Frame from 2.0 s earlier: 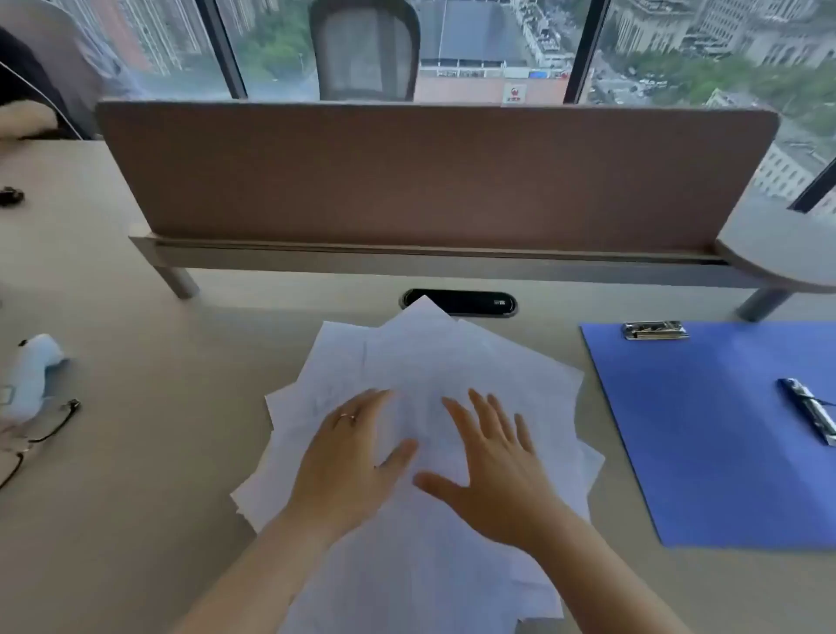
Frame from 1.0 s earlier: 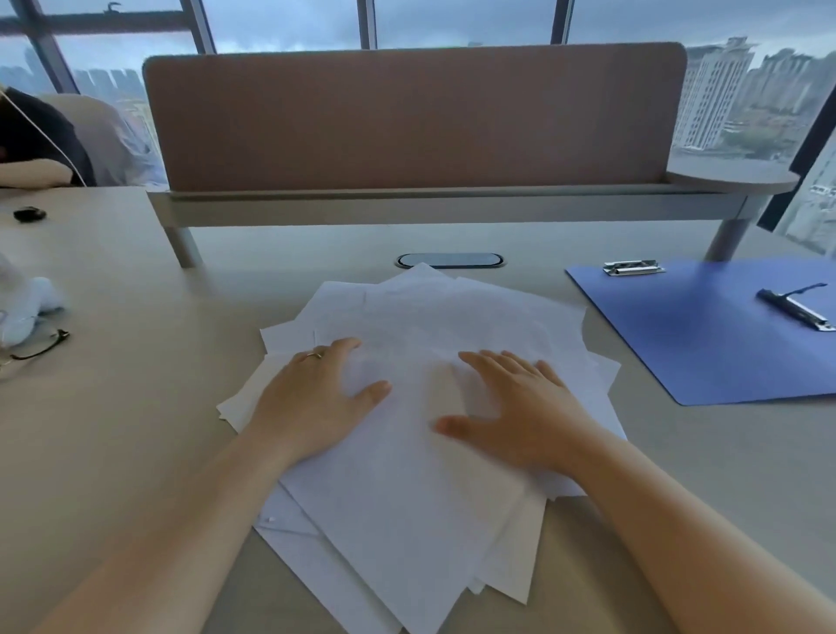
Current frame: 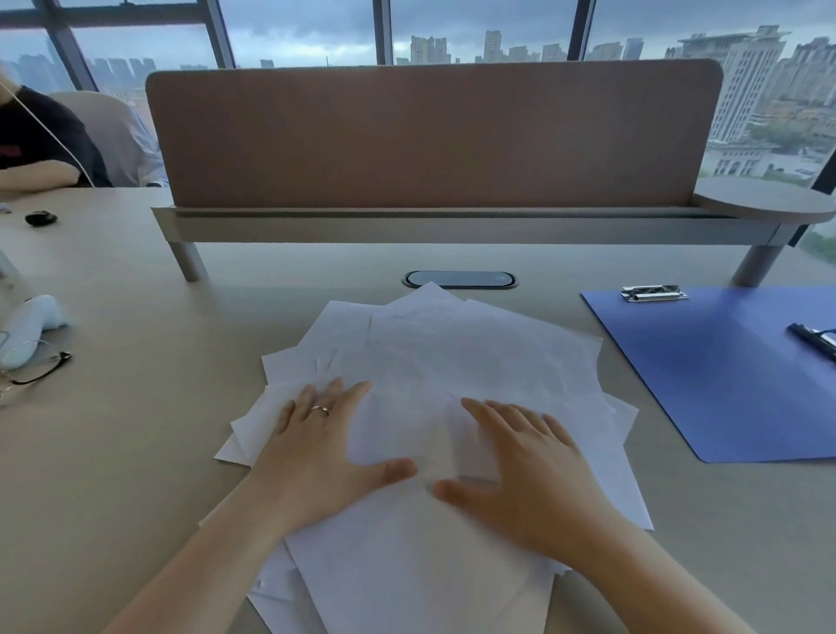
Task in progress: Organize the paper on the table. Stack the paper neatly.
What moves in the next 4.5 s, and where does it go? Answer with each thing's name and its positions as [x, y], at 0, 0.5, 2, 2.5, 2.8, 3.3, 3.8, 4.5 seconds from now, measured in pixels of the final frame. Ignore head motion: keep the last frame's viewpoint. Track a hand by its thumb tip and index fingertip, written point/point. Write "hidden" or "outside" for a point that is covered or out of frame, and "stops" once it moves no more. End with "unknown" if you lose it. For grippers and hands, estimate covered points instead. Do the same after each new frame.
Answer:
bunch of white paper sheets: [405, 503] [405, 491] [440, 439] [326, 343] [381, 392] [391, 487] [378, 480] [395, 471]
left hand: [411, 462]/[365, 372] [424, 479]/[384, 361] [362, 404]/[363, 395] [296, 383]/[309, 398] [321, 376]/[332, 386] [361, 421]/[345, 430] [357, 406]/[349, 412] [385, 384]/[368, 390]
right hand: [434, 479]/[464, 386] [437, 474]/[477, 384] [526, 403]/[514, 363] [462, 471]/[527, 370] [472, 477]/[514, 381] [505, 458]/[511, 364] [503, 412]/[530, 364] [481, 474]/[490, 388]

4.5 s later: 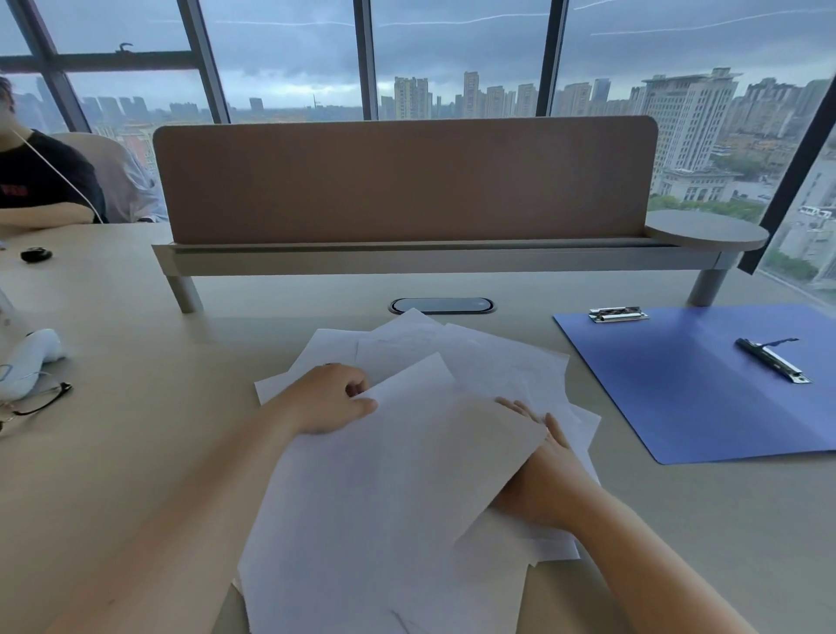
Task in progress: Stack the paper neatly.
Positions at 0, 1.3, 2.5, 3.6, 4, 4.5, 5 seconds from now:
bunch of white paper sheets: [385, 490] [375, 425] [361, 396] [400, 437] [293, 350] [355, 374] [362, 377]
left hand: [374, 402]/[358, 408] [295, 377]/[291, 412] [286, 377]/[295, 380] [323, 390]/[307, 363] [302, 392]/[308, 387] [305, 399]/[318, 403] [307, 399]/[319, 403]
right hand: [464, 481]/[470, 403] [458, 441]/[482, 382] [449, 401]/[452, 375] [478, 405]/[453, 395] [482, 407]/[499, 384] [451, 509]/[474, 398] [446, 499]/[461, 401]

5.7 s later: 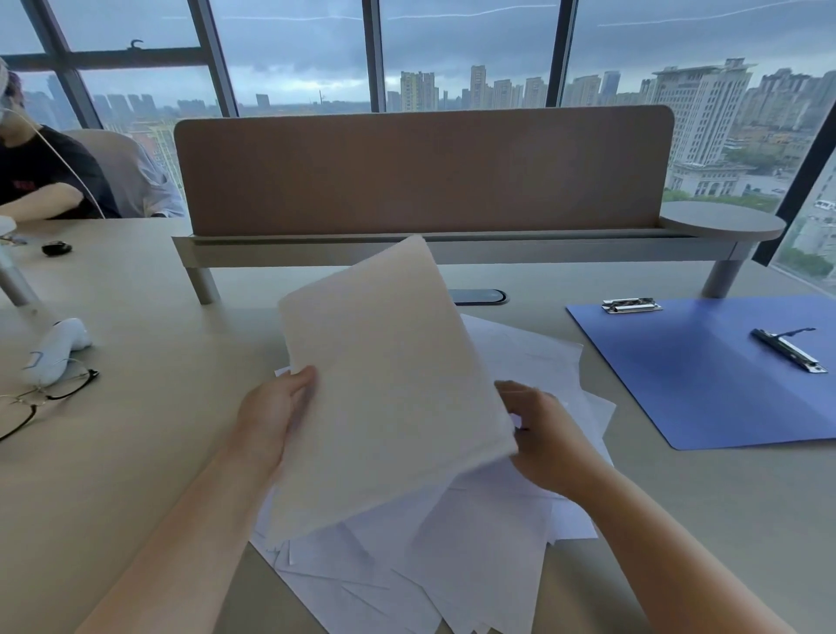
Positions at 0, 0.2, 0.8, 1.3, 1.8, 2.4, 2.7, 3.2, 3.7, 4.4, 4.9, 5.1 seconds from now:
bunch of white paper sheets: [389, 386] [398, 425] [400, 439] [419, 419] [295, 327] [351, 340] [348, 335] [342, 332] [414, 391] [392, 377] [326, 344] [331, 344]
left hand: [320, 373]/[332, 373] [326, 373]/[341, 372] [341, 374]/[334, 358] [359, 391]/[378, 391] [298, 397]/[317, 361] [326, 380]/[322, 363] [323, 388]/[326, 378] [318, 382]/[327, 378] [337, 372]/[346, 362] [331, 379]/[349, 374] [320, 382]/[322, 382] [325, 382]/[324, 384]
right hand: [501, 416]/[459, 428] [499, 411]/[460, 424] [501, 371]/[506, 352] [489, 397]/[473, 390] [450, 500]/[474, 389] [442, 480]/[454, 404] [442, 406]/[470, 365] [451, 392]/[479, 370] [505, 372]/[489, 369] [498, 357]/[486, 354] [489, 363]/[504, 355] [482, 362]/[494, 362]

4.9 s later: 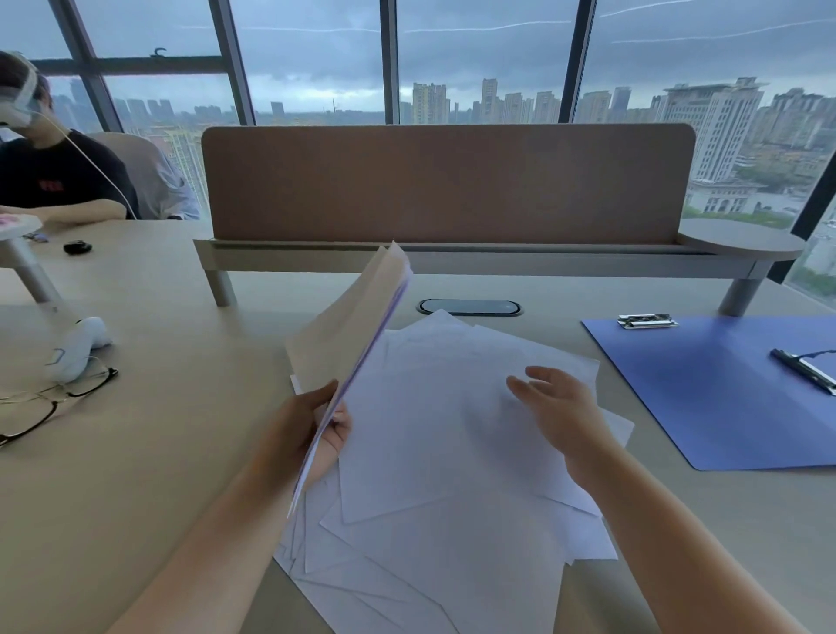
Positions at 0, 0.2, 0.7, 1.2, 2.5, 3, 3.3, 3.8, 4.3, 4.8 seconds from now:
bunch of white paper sheets: [345, 350] [349, 351] [354, 351] [364, 350] [426, 439] [421, 447] [419, 451] [415, 458] [417, 456] [421, 439]
left hand: [338, 388]/[340, 388] [342, 388]/[341, 391] [343, 389]/[349, 384] [341, 386]/[348, 392] [370, 391]/[365, 365] unknown
right hand: [508, 375]/[522, 367] [500, 373]/[512, 374] [449, 525]/[438, 410] [447, 471]/[431, 405] [483, 409]/[465, 412] [468, 426]/[492, 392] [461, 388]/[491, 359] [476, 380]/[502, 372] [482, 384]/[501, 388] [520, 376]/[504, 365]

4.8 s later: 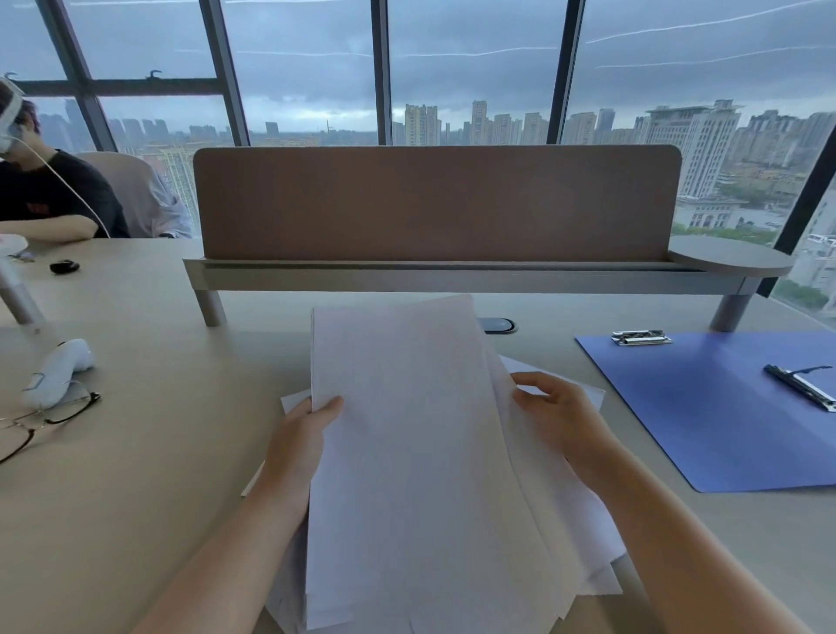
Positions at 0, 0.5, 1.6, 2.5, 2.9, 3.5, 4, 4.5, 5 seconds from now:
bunch of white paper sheets: [415, 464] [421, 463] [391, 402] [402, 432] [424, 455] [427, 484] [429, 339] [437, 348] [425, 342]
left hand: [343, 402]/[354, 392] [335, 402]/[342, 386] [307, 393]/[322, 378] [337, 398]/[324, 380] [337, 403]/[340, 385] [364, 417]/[371, 415] [369, 320]/[348, 286] [382, 311]/[343, 262] [374, 366]/[376, 355]
right hand: [516, 397]/[500, 385] [504, 397]/[498, 430] [508, 421]/[491, 405] [462, 466]/[439, 433] [609, 345]/[515, 385] [485, 425]/[475, 414] [497, 339]/[498, 313] [507, 323]/[511, 299] [489, 358]/[486, 343]

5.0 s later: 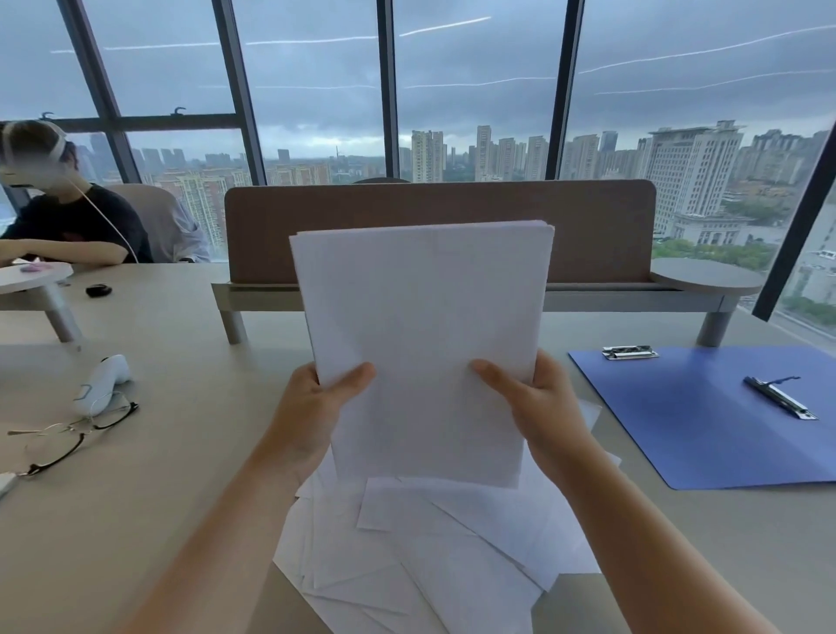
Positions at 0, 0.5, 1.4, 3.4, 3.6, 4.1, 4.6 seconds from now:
bunch of white paper sheets: [425, 353] [389, 349] [325, 363] [428, 484] [394, 469] [316, 386] [400, 408]
left hand: [382, 373]/[384, 364] [352, 373]/[359, 367] [337, 402]/[346, 396] [390, 460]/[387, 429] [357, 453]/[339, 417] [323, 414]/[334, 399] [339, 405]/[344, 404]
right hand: [479, 366]/[477, 353] [490, 378]/[467, 394] [472, 446]/[521, 402] [505, 442]/[514, 413] [494, 451]/[533, 419] [509, 442]/[517, 438] [508, 435]/[495, 430]

